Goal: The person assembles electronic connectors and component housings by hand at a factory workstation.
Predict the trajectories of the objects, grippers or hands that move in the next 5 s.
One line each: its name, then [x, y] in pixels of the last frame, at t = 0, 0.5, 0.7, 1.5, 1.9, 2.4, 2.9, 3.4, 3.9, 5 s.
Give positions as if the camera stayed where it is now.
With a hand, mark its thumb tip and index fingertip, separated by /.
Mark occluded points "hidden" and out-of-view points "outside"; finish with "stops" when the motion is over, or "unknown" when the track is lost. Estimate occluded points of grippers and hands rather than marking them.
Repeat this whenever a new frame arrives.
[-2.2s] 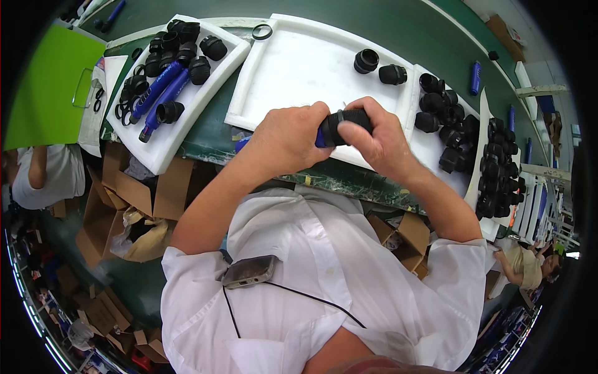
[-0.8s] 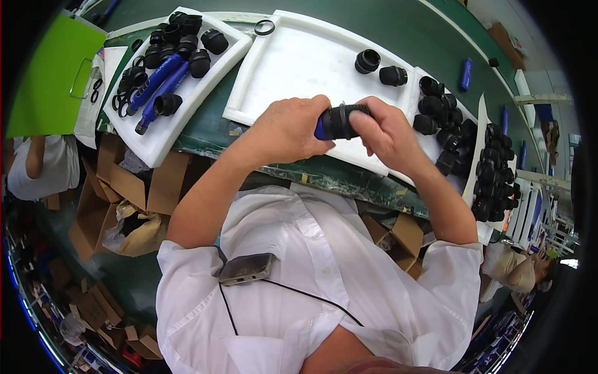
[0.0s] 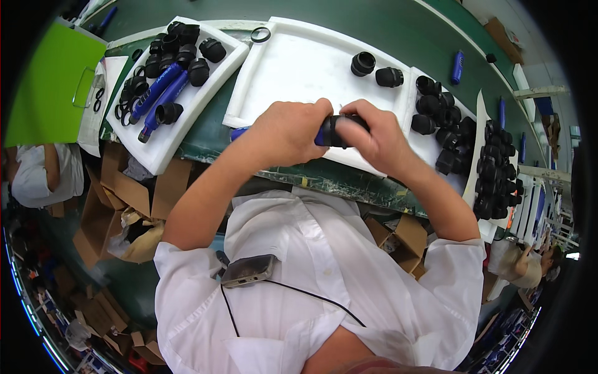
blue microphone body: [280, 136] [285, 136] [278, 126] [279, 121] [269, 108] outside [264, 16] stops
black microphone grille head: [346, 130] [337, 133] [341, 124] hidden hidden outside outside stops
blue microphone body: [457, 66] [457, 66] [457, 66] [457, 66] [457, 66] [442, 58] [456, 59] [385, 24] [178, 174] [174, 159]
left hand: [319, 144]/[318, 119] [319, 154]/[319, 126] [318, 146]/[312, 120] [303, 129]/[306, 112] [300, 106]/[301, 98] outside [290, 35]/[278, 17] [328, 78]/[316, 45] [197, 160]/[190, 147] [190, 154]/[180, 140]
right hand: [340, 114]/[343, 110] [330, 134]/[340, 121] [334, 131]/[342, 120] [330, 123]/[329, 105] [325, 119]/[324, 103] [422, 39]/[436, 47] [447, 50]/[454, 58] [384, 53]/[380, 30] [180, 114]/[170, 95] [183, 137]/[180, 134]

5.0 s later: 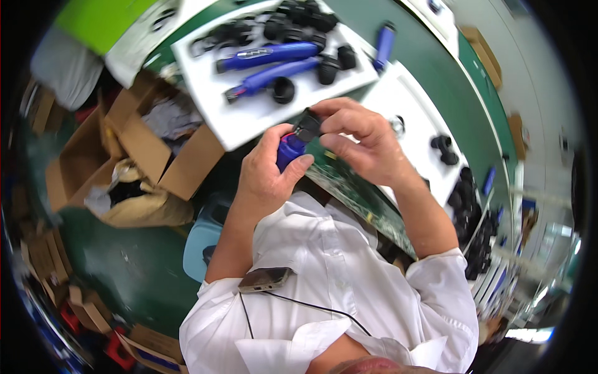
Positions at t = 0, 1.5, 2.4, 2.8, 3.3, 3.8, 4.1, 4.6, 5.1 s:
blue microphone body: [288, 154] [392, 200] [380, 200] [381, 194] [373, 181] [375, 166] [382, 162] [394, 156] [396, 155]
black microphone grille head: hidden [423, 189] [418, 200] [422, 192] [425, 191] [423, 181] [424, 173] [429, 167] [437, 171]
thin black ring: [311, 121] [392, 189] [390, 197] hidden hidden hidden hidden hidden hidden
left hand: [309, 159]/[289, 132] [397, 206]/[392, 178] [397, 222]/[391, 194] [398, 209]/[397, 183] [395, 201]/[393, 179] [397, 182]/[402, 169] [398, 181]/[406, 149] [393, 161]/[397, 148] [397, 169]/[400, 155]
right hand: [324, 141]/[324, 136] [416, 201]/[425, 166] [415, 213]/[419, 186] [419, 199]/[420, 181] [426, 190]/[424, 179] [422, 171]/[417, 173] [431, 152]/[417, 170] [431, 151]/[421, 166] [435, 158]/[433, 162]

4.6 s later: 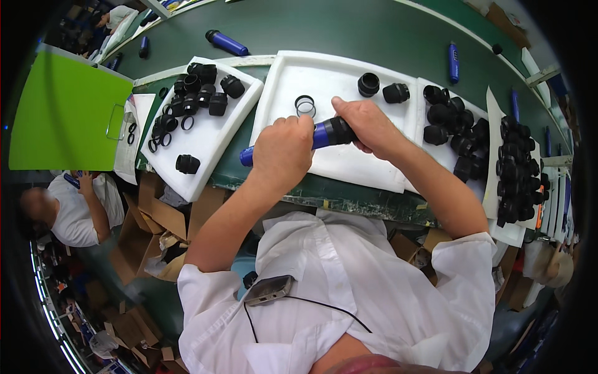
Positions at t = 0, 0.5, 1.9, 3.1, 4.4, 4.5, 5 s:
blue microphone body: [288, 146] [295, 142] [299, 138] [294, 25] [255, 29] stops
blue microphone body: [453, 62] [453, 62] [453, 62] [423, 29] [291, 158] [294, 157] [308, 153]
black microphone grille head: [344, 130] [347, 129] hidden [324, 18] [283, 19] stops
thin black ring: [305, 104] [305, 104] [305, 104] [305, 104] [325, 99] [318, 113] [318, 125]
left hand: [307, 147]/[301, 133] [313, 152]/[311, 137] [315, 139]/[315, 133] [328, 11]/[312, 3] [320, 138]/[315, 116] [321, 135]/[319, 113] [316, 129]/[331, 124]
right hand: [336, 112]/[343, 132] [334, 119]/[347, 121] [347, 148]/[350, 132] [408, 27]/[416, 38] [335, 112]/[330, 105] [333, 126]/[329, 109] [378, 89]/[386, 77]

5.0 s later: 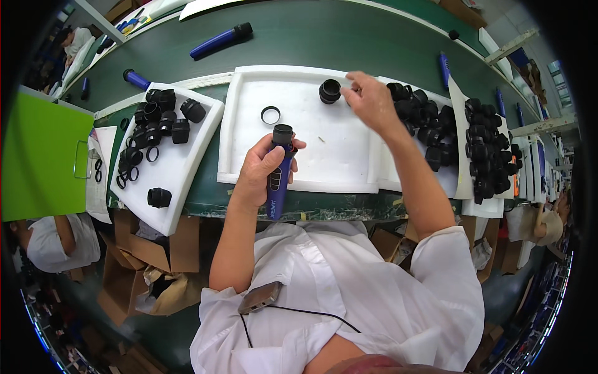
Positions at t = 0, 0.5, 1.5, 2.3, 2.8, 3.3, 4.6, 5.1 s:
blue microphone body: [278, 173] [277, 171] [309, 210] [297, 191] [261, 174] [266, 167] [262, 166] [260, 165]
black microphone grille head: [330, 91] [325, 98] [316, 141] [332, 163] [320, 149] [322, 143] [319, 143] [317, 141]
thin black ring: [282, 140] [282, 134] [314, 175] hidden hidden hidden hidden hidden
left hand: [281, 145]/[294, 136] [268, 135]/[298, 132] [298, 172]/[323, 175] [324, 197]/[317, 168] [298, 169]/[295, 159] [302, 164]/[295, 147] stops
right hand: [337, 93]/[343, 80] [329, 94]/[323, 81] [324, 144]/[315, 121] [328, 174]/[324, 155] [315, 143]/[315, 145] [316, 153]/[319, 138] [325, 158]/[313, 127] [325, 156]/[317, 128]

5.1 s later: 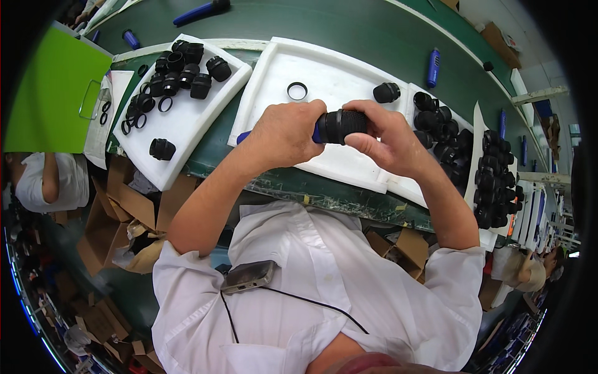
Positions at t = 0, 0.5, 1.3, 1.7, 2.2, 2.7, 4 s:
blue microphone body: [280, 135] [283, 133] [294, 133] [287, 134] [299, 148] [292, 142] [283, 126]
black microphone grille head: [343, 126] [345, 127] [349, 130] [353, 133] [348, 149] [354, 145] [347, 145]
left hand: [317, 145]/[315, 126] [318, 143]/[316, 124] [320, 146]/[319, 128] [323, 148]/[323, 129] [324, 163]/[325, 143] [327, 150]/[326, 136] [320, 139]/[322, 128]
right hand: [348, 142]/[345, 113] [348, 144]/[344, 109] [355, 146]/[352, 115] [354, 137]/[359, 129] [351, 159]/[342, 136] [346, 158]/[354, 127] [336, 136]/[341, 148]

